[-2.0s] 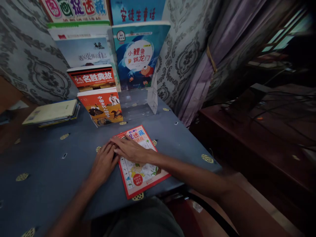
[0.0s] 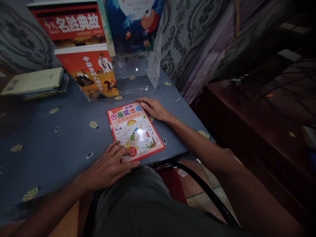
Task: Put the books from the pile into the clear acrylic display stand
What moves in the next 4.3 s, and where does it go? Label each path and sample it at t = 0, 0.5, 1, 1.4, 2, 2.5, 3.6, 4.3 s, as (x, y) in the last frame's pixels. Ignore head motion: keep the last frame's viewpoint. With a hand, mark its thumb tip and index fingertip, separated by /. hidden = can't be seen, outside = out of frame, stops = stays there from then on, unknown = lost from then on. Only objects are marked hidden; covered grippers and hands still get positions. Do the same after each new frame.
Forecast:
left hand: (128, 167)/(141, 163) (111, 149)/(119, 144) (109, 149)/(120, 149) (109, 150)/(121, 149) (115, 156)/(121, 151) (116, 152)/(121, 145) (156, 179)/(169, 152) (114, 122)/(111, 115)
right hand: (140, 103)/(135, 101) (124, 160)/(119, 156) (141, 164)/(131, 161) (167, 156)/(157, 153) (106, 137)/(103, 128) (133, 110)/(129, 102) (134, 109)/(130, 100) (144, 137)/(138, 123)

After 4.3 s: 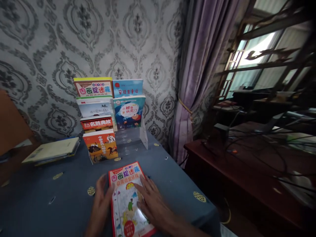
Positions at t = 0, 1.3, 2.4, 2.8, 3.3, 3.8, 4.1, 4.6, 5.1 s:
red-bordered picture puzzle book: (131, 201) (128, 170) (136, 105) (134, 105) (133, 106) (131, 105) (133, 106) (129, 109) (131, 111)
left hand: (112, 185)/(109, 177) (111, 167)/(109, 179) (117, 107)/(115, 114) (117, 107)/(116, 113) (120, 105)/(118, 111) (119, 105)/(118, 111) (121, 107)/(119, 113) (115, 105)/(115, 94) (115, 104)/(115, 97)
right hand: (139, 204)/(134, 186) (144, 165)/(146, 170) (152, 104)/(146, 102) (149, 104)/(143, 101) (147, 104)/(141, 101) (145, 101)/(139, 100) (145, 103)/(140, 103) (141, 106)/(140, 109) (143, 111)/(142, 114)

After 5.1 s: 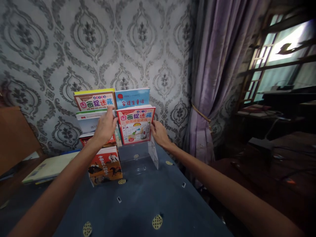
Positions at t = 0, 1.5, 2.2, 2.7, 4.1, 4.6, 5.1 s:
left hand: (116, 118)/(117, 109) (110, 112)/(113, 105) (118, 111)/(120, 111) (118, 110)/(120, 110) (118, 111)/(119, 111) (95, 142)/(102, 135) (64, 172)/(59, 165)
right hand: (150, 124)/(149, 127) (149, 115)/(147, 116) (148, 113)/(147, 117) (147, 112)/(148, 117) (147, 116)/(146, 119) (149, 138)/(150, 134) outside/(98, 233)

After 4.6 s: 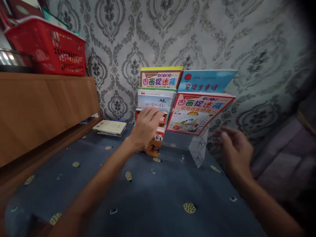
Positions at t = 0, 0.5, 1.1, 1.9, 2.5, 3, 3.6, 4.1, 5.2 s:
cream and green paperback book: (110, 127) (110, 127) (110, 126) (110, 126) (107, 148) (115, 180) (116, 182) (114, 181) (113, 185)
left hand: (157, 116)/(163, 112) (118, 133)/(115, 127) (118, 133)/(116, 128) (118, 134)/(116, 131) (114, 159)/(112, 159) (137, 212)/(141, 200) (115, 172)/(119, 161) (107, 165)/(110, 158) (123, 202)/(126, 179)
right hand: (217, 131)/(215, 128) (143, 190)/(137, 184) (146, 183)/(140, 182) (143, 181)/(139, 183) (143, 182)/(138, 183) (145, 183)/(139, 180) (120, 199)/(121, 179) (125, 172)/(129, 160) (124, 205)/(127, 180)

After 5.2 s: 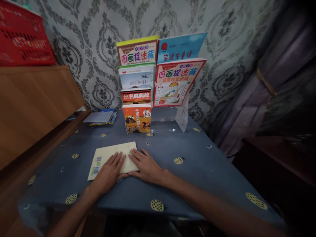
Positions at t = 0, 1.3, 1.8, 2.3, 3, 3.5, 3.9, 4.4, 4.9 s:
cream and green paperback book: (114, 160) (131, 154) (138, 165) (138, 162) (138, 163) (140, 156) (144, 160) (144, 161) (145, 163)
left hand: (127, 173)/(126, 156) (120, 132)/(120, 137) (125, 151)/(122, 143) (164, 196)/(165, 170) (132, 178)/(138, 160) unknown
right hand: (128, 174)/(127, 156) (148, 152)/(142, 149) (145, 153)/(146, 155) (146, 144)/(142, 153) (145, 150)/(141, 150) (148, 152)/(143, 150) (151, 140)/(146, 143) (152, 139)/(148, 143) (130, 153)/(127, 145)

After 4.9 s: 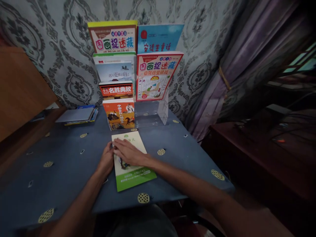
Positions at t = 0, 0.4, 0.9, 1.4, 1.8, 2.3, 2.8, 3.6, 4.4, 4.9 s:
left hand: (119, 146)/(117, 141) (119, 147)/(117, 142) (119, 147)/(117, 143) (120, 149)/(117, 140) (128, 166)/(127, 154) (126, 169)/(128, 155) (126, 167)/(128, 156) (126, 167)/(127, 155) (126, 166)/(127, 154) unknown
right hand: (115, 152)/(111, 143) (128, 144)/(130, 134) (133, 164)/(133, 149) (133, 182)/(129, 161) (133, 179)/(132, 157) (154, 106)/(149, 102) (150, 91)/(141, 84) (150, 88)/(142, 81) stops

